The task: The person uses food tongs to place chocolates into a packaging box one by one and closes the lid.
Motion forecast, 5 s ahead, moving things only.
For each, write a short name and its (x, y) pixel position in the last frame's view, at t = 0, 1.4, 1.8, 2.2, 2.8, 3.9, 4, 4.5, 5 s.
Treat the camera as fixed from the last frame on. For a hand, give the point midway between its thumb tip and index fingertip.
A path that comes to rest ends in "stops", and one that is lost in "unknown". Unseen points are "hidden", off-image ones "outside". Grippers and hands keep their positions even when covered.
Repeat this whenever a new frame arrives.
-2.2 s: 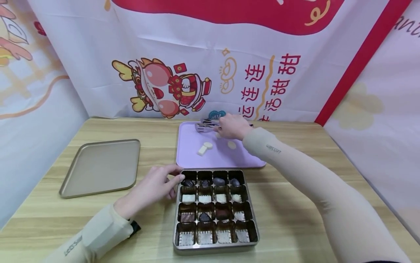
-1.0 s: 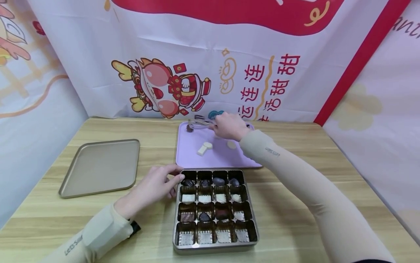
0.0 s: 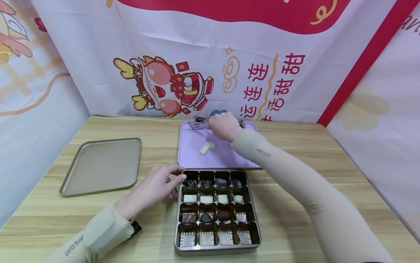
metal food tongs: (211, 124) (221, 131) (233, 129) (250, 136) (273, 169) (279, 201) (279, 201) (269, 167) (262, 141)
brown chocolate: (196, 126) (200, 132) (210, 129) (220, 133) (234, 165) (242, 208) (237, 206) stops
right hand: (207, 127) (217, 136) (230, 135) (244, 142) (267, 174) (276, 205) (274, 204) (262, 170) (254, 146)

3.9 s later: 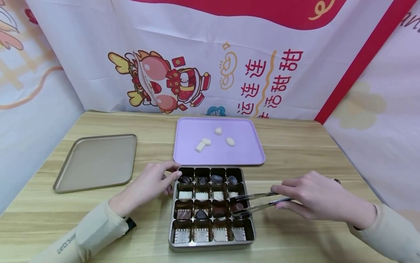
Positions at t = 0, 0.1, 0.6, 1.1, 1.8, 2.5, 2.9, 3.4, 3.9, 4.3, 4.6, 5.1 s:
metal food tongs: (276, 198) (275, 198) (266, 164) (259, 138) (254, 143) (254, 137) (243, 153) (219, 196) (216, 200) (220, 189) (237, 146) (238, 141)
square metal chocolate box: (211, 207) (211, 207) (211, 207) (206, 204) (207, 198) stops
oval ridged white chocolate: (230, 142) (230, 142) (230, 142) (230, 142) (230, 141) (224, 136) (205, 156) (180, 214) (180, 224) stops
right hand: (272, 203) (271, 201) (259, 168) (251, 143) (247, 146) (248, 144) (238, 159) (218, 200) (218, 205) (217, 190) (229, 151) (233, 145)

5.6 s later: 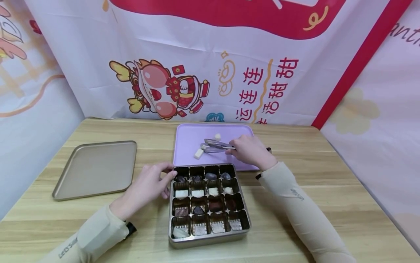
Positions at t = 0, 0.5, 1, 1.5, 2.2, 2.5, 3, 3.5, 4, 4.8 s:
metal food tongs: (230, 148) (235, 146) (242, 141) (241, 159) (240, 203) (237, 206) (243, 185) (234, 144) (223, 147) (231, 143)
oval white chocolate: (205, 147) (210, 147) (209, 141) (200, 165) (200, 220) (199, 226) (200, 230) stops
rectangular white chocolate: (198, 153) (198, 153) (198, 153) (198, 153) (198, 153) (198, 153) (198, 153) (198, 153) (199, 151) (207, 149)
right hand: (227, 153) (232, 151) (239, 147) (239, 165) (239, 207) (237, 210) (238, 187) (229, 147) (218, 151) (227, 149)

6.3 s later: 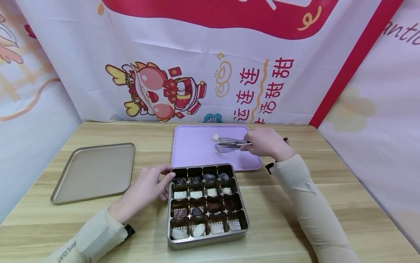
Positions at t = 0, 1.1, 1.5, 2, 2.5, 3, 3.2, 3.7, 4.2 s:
metal food tongs: (245, 144) (230, 154) (229, 152) (244, 144) (248, 169) (250, 198) stops
rectangular white chocolate: (218, 150) (210, 155) (207, 152) (213, 146) (212, 175) (214, 216) (216, 218) (216, 220) (217, 223)
right hand: (242, 149) (227, 159) (225, 156) (237, 150) (245, 175) (251, 203) (251, 205) (250, 203) (248, 203)

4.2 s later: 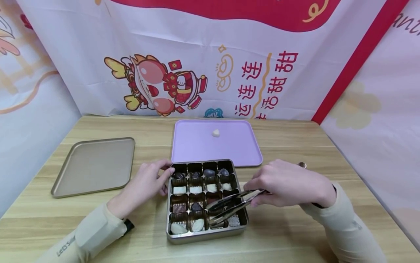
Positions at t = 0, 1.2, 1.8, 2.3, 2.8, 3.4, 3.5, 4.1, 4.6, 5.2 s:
metal food tongs: (249, 195) (233, 137) (224, 136) (230, 139) (237, 143) (246, 142) (247, 142) (259, 150) (267, 172) (274, 199)
heart-shaped white chocolate: (215, 132) (209, 132) (204, 133) (208, 136) (214, 141) (219, 139) (221, 138) (227, 144) (226, 168) (231, 204)
right hand: (248, 201) (228, 142) (219, 142) (225, 144) (233, 149) (242, 148) (244, 147) (254, 155) (260, 174) (270, 204)

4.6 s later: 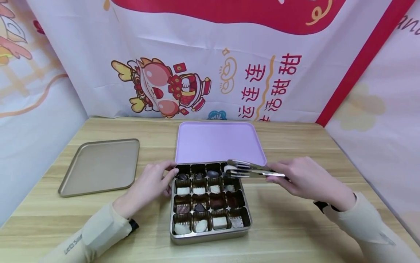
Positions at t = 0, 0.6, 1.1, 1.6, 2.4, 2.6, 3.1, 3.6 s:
metal food tongs: (270, 173) (277, 200) (280, 205) (281, 193) (267, 146) (264, 147) stops
heart-shaped white chocolate: (230, 169) (234, 205) (236, 215) (236, 222) stops
right hand: (263, 175) (274, 205) (278, 213) (272, 198) (263, 149) (259, 150) (260, 149) (259, 145)

